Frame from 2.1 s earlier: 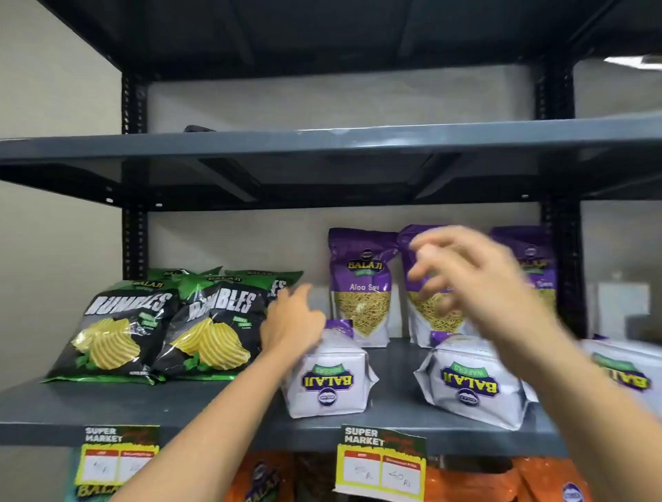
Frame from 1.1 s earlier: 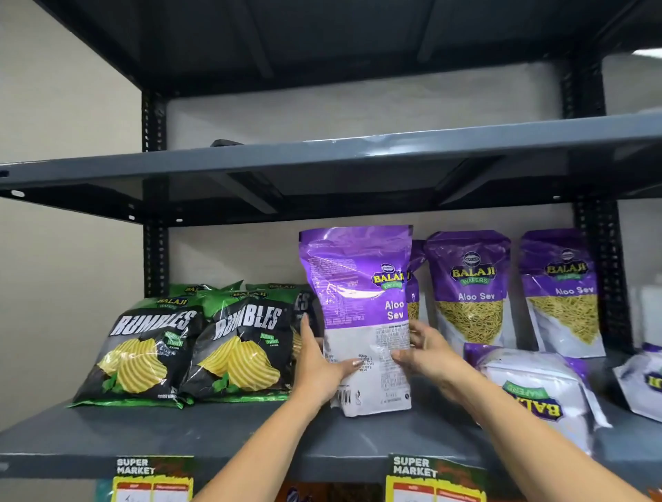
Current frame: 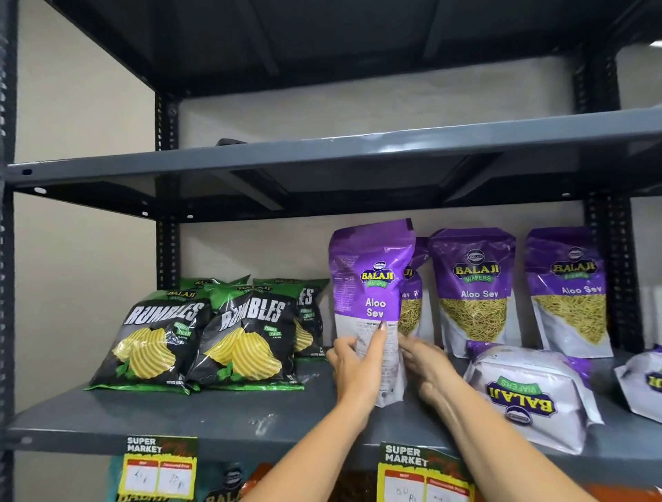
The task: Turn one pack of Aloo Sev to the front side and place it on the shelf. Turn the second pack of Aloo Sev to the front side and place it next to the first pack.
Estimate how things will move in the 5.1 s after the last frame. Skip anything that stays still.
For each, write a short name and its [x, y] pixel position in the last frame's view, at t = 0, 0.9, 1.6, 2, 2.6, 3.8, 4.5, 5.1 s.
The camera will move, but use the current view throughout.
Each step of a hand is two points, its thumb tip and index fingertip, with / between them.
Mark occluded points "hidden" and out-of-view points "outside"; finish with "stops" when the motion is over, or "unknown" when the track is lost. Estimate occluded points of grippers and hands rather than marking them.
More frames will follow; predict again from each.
purple Aloo Sev pack: [372, 311] [360, 315] [352, 319] [338, 326] stops
purple Aloo Sev pack: [530, 393] [530, 393] [530, 393] [530, 393] [521, 392] [461, 315] [469, 310] [466, 312]
left hand: [382, 328]/[364, 342] [322, 315]/[339, 327] [357, 347]/[341, 329] [341, 356]/[327, 337] [480, 336]/[463, 347] [482, 374]/[409, 298] [507, 351]/[459, 331] [471, 312]/[449, 323]
right hand: [388, 338]/[396, 343] [384, 337]/[390, 325] [369, 352]/[378, 333] [358, 369]/[370, 342] [558, 341]/[582, 373] [498, 351]/[500, 322] [496, 335]/[494, 338] [492, 337]/[476, 316]

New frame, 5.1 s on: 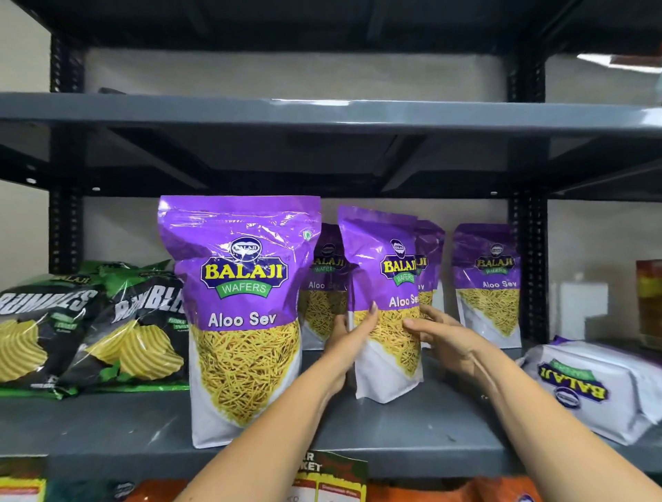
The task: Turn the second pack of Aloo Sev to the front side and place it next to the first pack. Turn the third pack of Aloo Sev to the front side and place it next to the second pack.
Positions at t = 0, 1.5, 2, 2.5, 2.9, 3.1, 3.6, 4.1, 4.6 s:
purple Aloo Sev pack: [594, 385] [594, 385] [594, 385] [620, 378] [559, 306] [552, 301] [566, 299] [541, 304] [550, 306]
left hand: [386, 304]/[370, 315] [406, 326]/[335, 311] [523, 327]/[518, 324] [573, 349]/[551, 345] [562, 366]/[486, 293] [548, 378]/[471, 289] [607, 393]/[533, 324] [581, 342]/[497, 325] [556, 321]/[515, 338]
right hand: [403, 331]/[398, 308] [400, 373]/[415, 322] [624, 347]/[652, 374] [631, 363]/[655, 353] [582, 345]/[590, 304] [569, 354]/[577, 305] [618, 317]/[591, 320] [559, 349]/[541, 339] [560, 364]/[532, 319]

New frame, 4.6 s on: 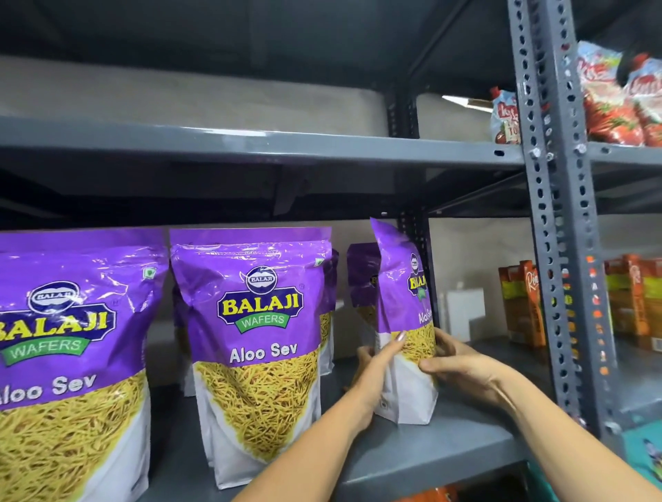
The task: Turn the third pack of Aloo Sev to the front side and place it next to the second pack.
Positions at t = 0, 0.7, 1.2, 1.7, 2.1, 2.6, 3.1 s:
purple Aloo Sev pack: [255, 352] [255, 352] [255, 352] [255, 352] [255, 352] [252, 352] [235, 358]
left hand: [412, 337]/[392, 353] [427, 332]/[358, 309] [417, 345]/[351, 318] [429, 355]/[350, 319] [240, 386]/[183, 349] [254, 392]/[200, 357] [216, 422]/[173, 360]
right hand: [421, 376]/[409, 332] [400, 373]/[426, 315] [401, 389]/[421, 330] [397, 391]/[451, 317] [287, 428]/[326, 354] [272, 450]/[307, 355] [251, 444]/[295, 361]

